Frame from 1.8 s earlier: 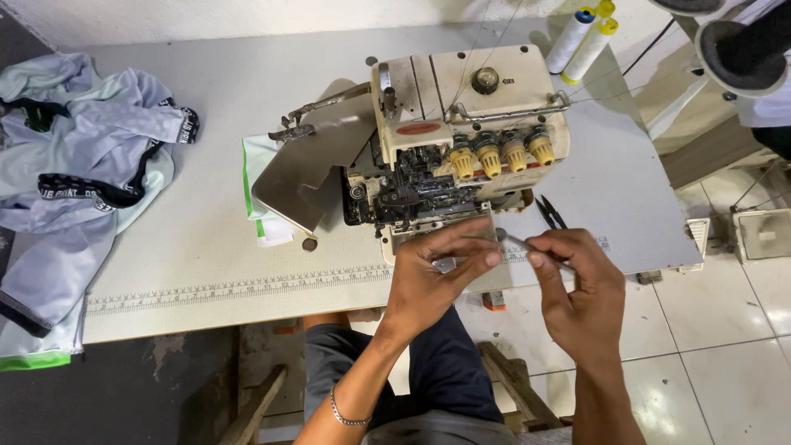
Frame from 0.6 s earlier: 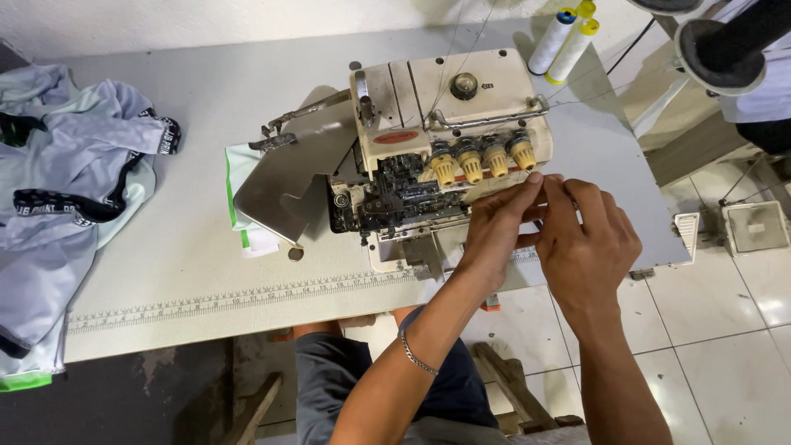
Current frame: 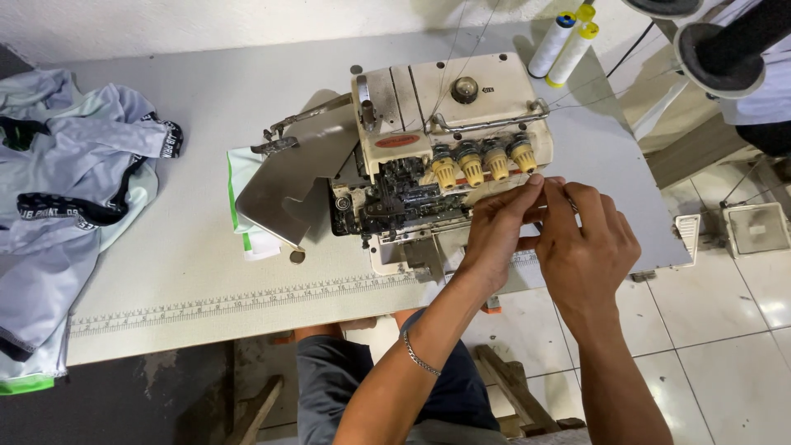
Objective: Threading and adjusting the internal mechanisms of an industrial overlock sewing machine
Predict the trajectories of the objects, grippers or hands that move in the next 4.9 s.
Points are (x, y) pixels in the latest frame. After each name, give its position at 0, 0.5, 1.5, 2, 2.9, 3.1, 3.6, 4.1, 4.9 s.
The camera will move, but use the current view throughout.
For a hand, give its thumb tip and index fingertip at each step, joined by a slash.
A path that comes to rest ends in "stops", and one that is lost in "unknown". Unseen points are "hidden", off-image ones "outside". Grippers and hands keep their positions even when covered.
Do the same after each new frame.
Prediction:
metal tweezers: (571, 203) (569, 210) (535, 184) (543, 193) (502, 199) (502, 199) (495, 199) (484, 273) (513, 237)
left hand: (551, 171)/(559, 180) (549, 170)/(555, 181) (540, 178)/(547, 183) (542, 184)/(545, 189) (499, 182)/(511, 180) (501, 183)/(510, 181) (483, 201)/(486, 197) (431, 217)/(454, 208) (473, 186)/(465, 174)
right hand: (558, 190)/(548, 186) (558, 191)/(545, 188) (554, 188)/(544, 183) (555, 191)/(549, 181) (498, 207)/(494, 205) (497, 206)/(494, 204) (499, 213)/(495, 213) (493, 282)/(493, 286) (531, 247)/(515, 244)

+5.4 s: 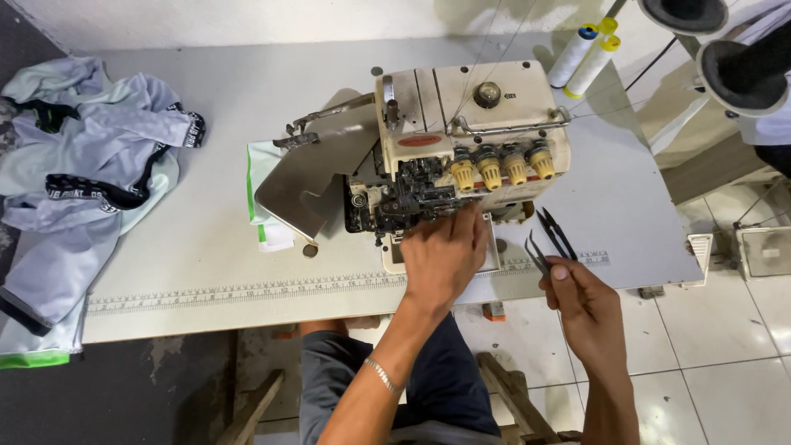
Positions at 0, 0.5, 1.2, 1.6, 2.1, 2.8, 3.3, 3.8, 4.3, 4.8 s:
metal tweezers: (541, 262) (531, 294) (511, 295) (511, 293) (508, 298) (476, 263) (473, 262) (476, 262) (534, 213) (539, 206)
left hand: (478, 211)/(474, 215) (439, 275)/(439, 275) (378, 261)/(376, 263) (450, 304)/(466, 298) (408, 248)/(414, 240) (433, 258)/(433, 254) (430, 258)/(432, 252) (431, 257)/(435, 253) (468, 261)/(469, 236) (540, 191)/(546, 187)
right hand: (558, 270)/(544, 265) (488, 287)/(492, 255) (476, 278)/(476, 271) (482, 281)/(476, 266) (484, 285)/(476, 278) (484, 273)/(477, 259) (480, 269)/(475, 260) (483, 268)/(478, 260) (555, 222)/(551, 226) (553, 208)/(549, 213)

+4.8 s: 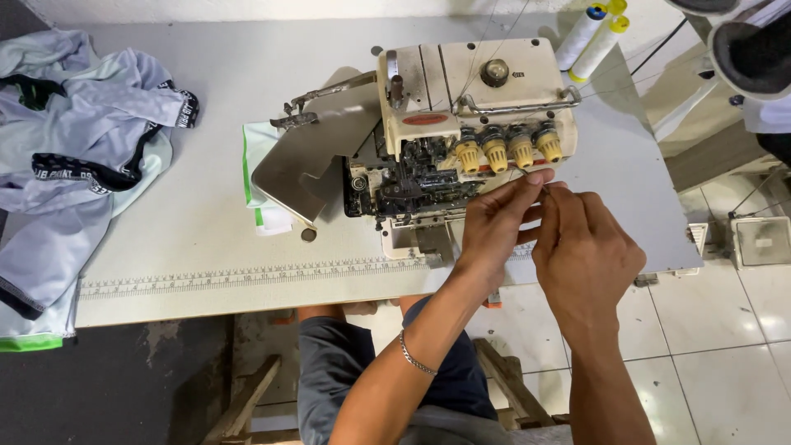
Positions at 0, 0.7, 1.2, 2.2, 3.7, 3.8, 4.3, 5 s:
metal tweezers: (544, 188) (538, 202) (534, 213) (546, 195) (541, 183) stops
left hand: (545, 172)/(551, 169) (549, 173)/(553, 168) (498, 181)/(501, 190) (544, 199)/(546, 195) (551, 189)/(547, 185) stops
right hand: (558, 190)/(554, 195) (562, 186)/(552, 187) (551, 214)/(546, 225) (556, 206)/(557, 202) (558, 198)/(554, 194) stops

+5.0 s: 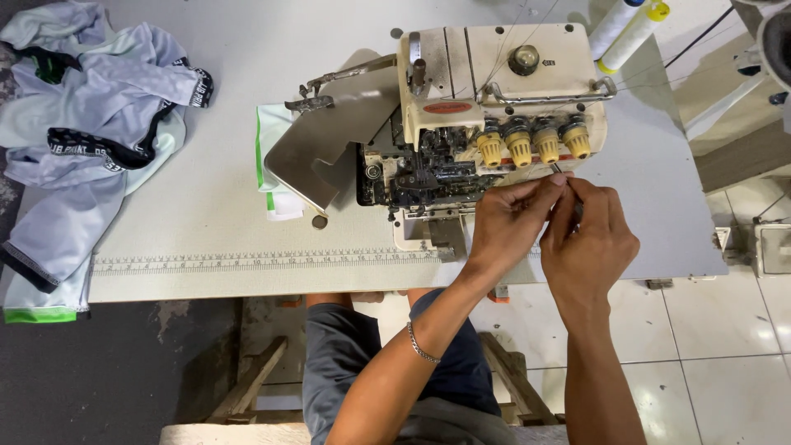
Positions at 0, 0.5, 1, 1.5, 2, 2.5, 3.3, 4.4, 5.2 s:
metal tweezers: (561, 174) (564, 184) (560, 184) (558, 181) (550, 180) (543, 198) (528, 209) (556, 173) hidden
left hand: (572, 176)/(567, 173) (561, 187)/(563, 182) (553, 192)/(552, 181) (550, 182)/(547, 173) (534, 185)/(532, 174) (481, 202)/(485, 183) (496, 160)/(504, 169) (571, 178)/(577, 174) (567, 171)/(575, 166)
right hand: (577, 185)/(572, 185) (571, 190)/(570, 183) (569, 193)/(565, 184) (570, 188)/(565, 182) (560, 187)/(556, 187) (561, 214)/(559, 212) (532, 221)/(541, 209) (582, 183)/(577, 185) (580, 180)/(575, 175)

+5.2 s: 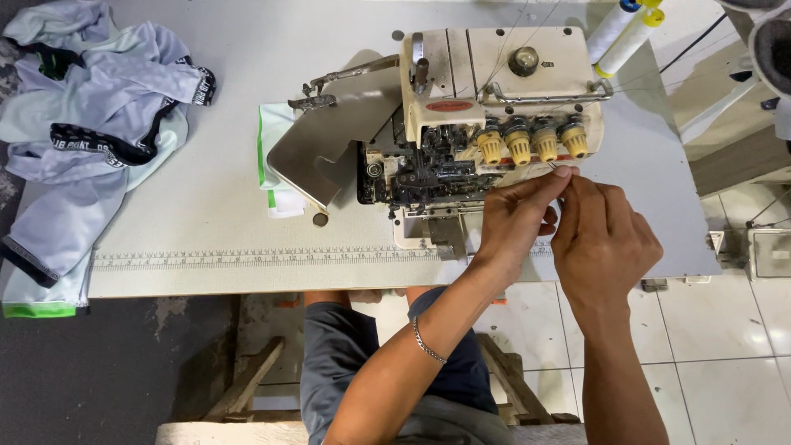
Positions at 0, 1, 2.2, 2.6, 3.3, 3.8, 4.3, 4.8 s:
metal tweezers: hidden hidden (519, 176) (522, 179) (514, 189) (465, 274) (512, 257) (492, 228)
left hand: (566, 171)/(573, 166) (565, 171)/(569, 164) (521, 184)/(517, 187) (522, 183)/(519, 184) (513, 187)/(510, 190) (465, 214)/(462, 201) (451, 252)/(452, 240) (469, 223)/(481, 181)
right hand: (578, 179)/(574, 174) (578, 182)/(573, 174) (528, 196)/(519, 197) (527, 191)/(516, 195) (524, 205)/(513, 214) (473, 287)/(471, 295) (527, 264)/(520, 290) (499, 246)/(497, 240)

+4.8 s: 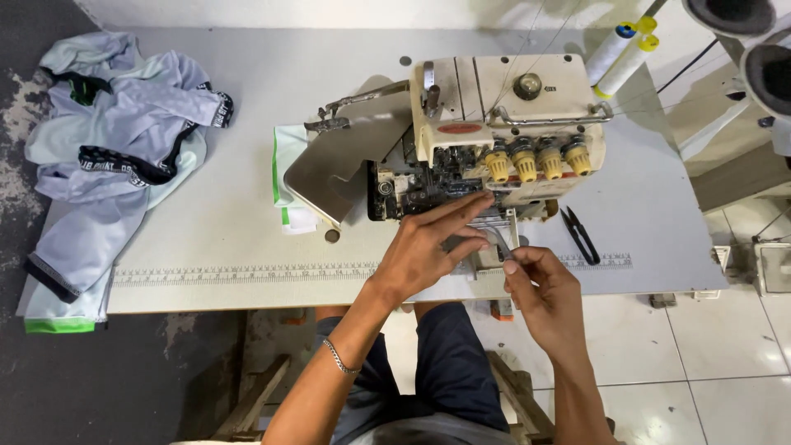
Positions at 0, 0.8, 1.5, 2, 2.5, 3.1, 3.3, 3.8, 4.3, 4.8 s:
metal tweezers: (504, 248) (501, 249) (538, 252) (537, 217) (539, 211) (539, 212) (537, 210) (537, 212) (532, 204) (540, 225)
left hand: (484, 244)/(496, 204) (485, 234)/(496, 198) (463, 249)/(458, 212) (389, 247)/(392, 241) (387, 249)/(390, 245) (386, 248)/(390, 246) (385, 247)/(390, 245) (401, 255)/(404, 249) (521, 204)/(500, 184) (498, 200)/(500, 192)
right hand: (512, 266)/(509, 260) (508, 264)/(511, 259) (534, 248)/(529, 248) (540, 220)/(536, 221) (540, 215)/(536, 214) (544, 219)/(541, 218) (541, 217)/(538, 217) (542, 218)/(536, 218) (541, 212)/(534, 213) (547, 229)/(541, 232)

